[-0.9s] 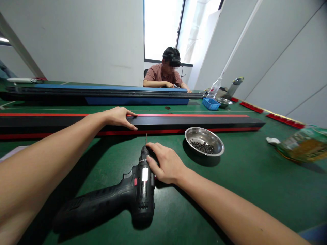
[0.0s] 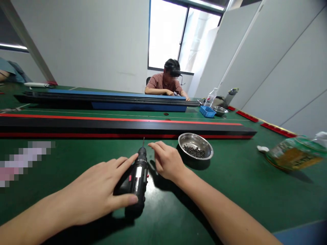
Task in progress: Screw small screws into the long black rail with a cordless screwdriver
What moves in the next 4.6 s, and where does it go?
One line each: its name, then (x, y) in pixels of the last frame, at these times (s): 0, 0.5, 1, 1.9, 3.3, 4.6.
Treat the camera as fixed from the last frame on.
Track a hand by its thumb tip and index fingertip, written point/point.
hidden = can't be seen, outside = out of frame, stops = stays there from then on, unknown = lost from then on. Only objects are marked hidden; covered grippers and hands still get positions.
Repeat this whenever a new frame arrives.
black cordless screwdriver: (132, 184) (144, 183) (145, 182) hidden (147, 187) (146, 186)
small black screw: hidden hidden (186, 137) hidden (153, 134) (152, 137)
left hand: (136, 195)/(139, 157) (151, 207)/(151, 159) (153, 207)/(152, 161) unknown
right hand: (156, 154)/(148, 146) (186, 151)/(185, 150) (186, 139)/(187, 141) (157, 163)/(158, 176) (152, 134)/(152, 140) (154, 135)/(151, 139)

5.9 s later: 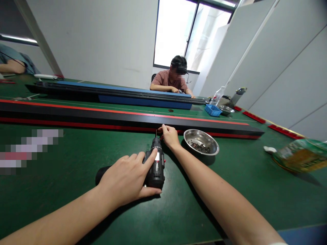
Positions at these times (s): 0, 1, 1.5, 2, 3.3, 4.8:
black cordless screwdriver: (151, 169) (151, 169) (151, 170) (151, 171) (150, 174) (150, 177)
small black screw: hidden hidden hidden hidden (179, 126) (158, 131)
left hand: (160, 188)/(157, 151) (159, 191)/(157, 152) (159, 191)/(157, 153) (158, 191)/(157, 153) (156, 196)/(158, 156) (156, 201)/(158, 158)
right hand: (162, 125)/(157, 131) (177, 121)/(174, 125) (194, 134)/(193, 138) (194, 148)/(195, 150) (180, 128)/(178, 127) (160, 126)/(157, 132)

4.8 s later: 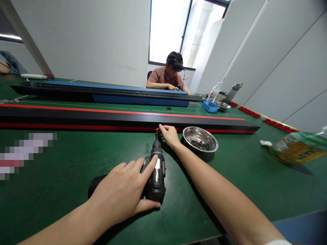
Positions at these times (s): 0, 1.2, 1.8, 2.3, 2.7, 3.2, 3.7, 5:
black cordless screwdriver: (151, 178) (151, 178) (151, 178) (152, 176) (152, 170) stops
left hand: (158, 202)/(158, 158) (158, 201)/(158, 158) (157, 201)/(157, 159) (159, 199)/(157, 157) (160, 191)/(156, 152) (159, 191)/(156, 152) stops
right hand: (159, 125)/(156, 131) (159, 123)/(155, 131) (159, 123)/(155, 130) (161, 123)/(156, 130) (161, 123)/(157, 129) (161, 123)/(157, 130) (160, 123)/(156, 131) (189, 131)/(191, 137)

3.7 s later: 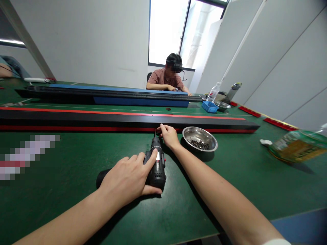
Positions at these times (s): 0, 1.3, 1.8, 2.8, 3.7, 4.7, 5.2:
left hand: (160, 190)/(157, 152) (159, 191)/(157, 153) (158, 190)/(157, 153) (157, 194)/(156, 155) (156, 195)/(157, 156) (159, 191)/(157, 152) (160, 191)/(156, 151)
right hand: (160, 124)/(157, 131) (188, 131)/(191, 137) (191, 142)/(192, 141) (158, 125)/(157, 126) (158, 124)/(155, 130) (163, 123)/(157, 129) (162, 123)/(157, 130)

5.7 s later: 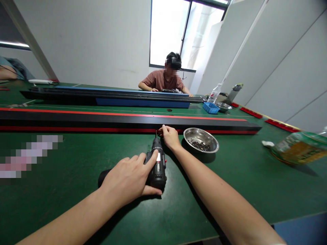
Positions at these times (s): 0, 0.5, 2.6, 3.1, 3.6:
left hand: (160, 191)/(157, 152) (160, 196)/(158, 155) outside unknown
right hand: (163, 125)/(158, 132) (187, 105)/(181, 119) (190, 142)/(190, 144) stops

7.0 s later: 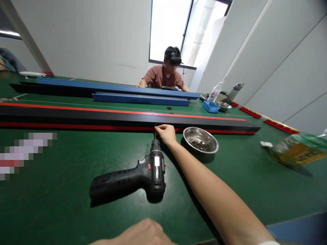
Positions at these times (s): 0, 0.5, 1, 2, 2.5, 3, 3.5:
black cordless screwdriver: (149, 176) (149, 176) (149, 176) (151, 175) (151, 171) stops
right hand: (155, 127)/(154, 130) (155, 128)/(154, 131) (155, 128)/(154, 131) (155, 129)/(154, 131) (159, 129)/(157, 130) (158, 128)/(156, 129) (161, 121)/(160, 124)

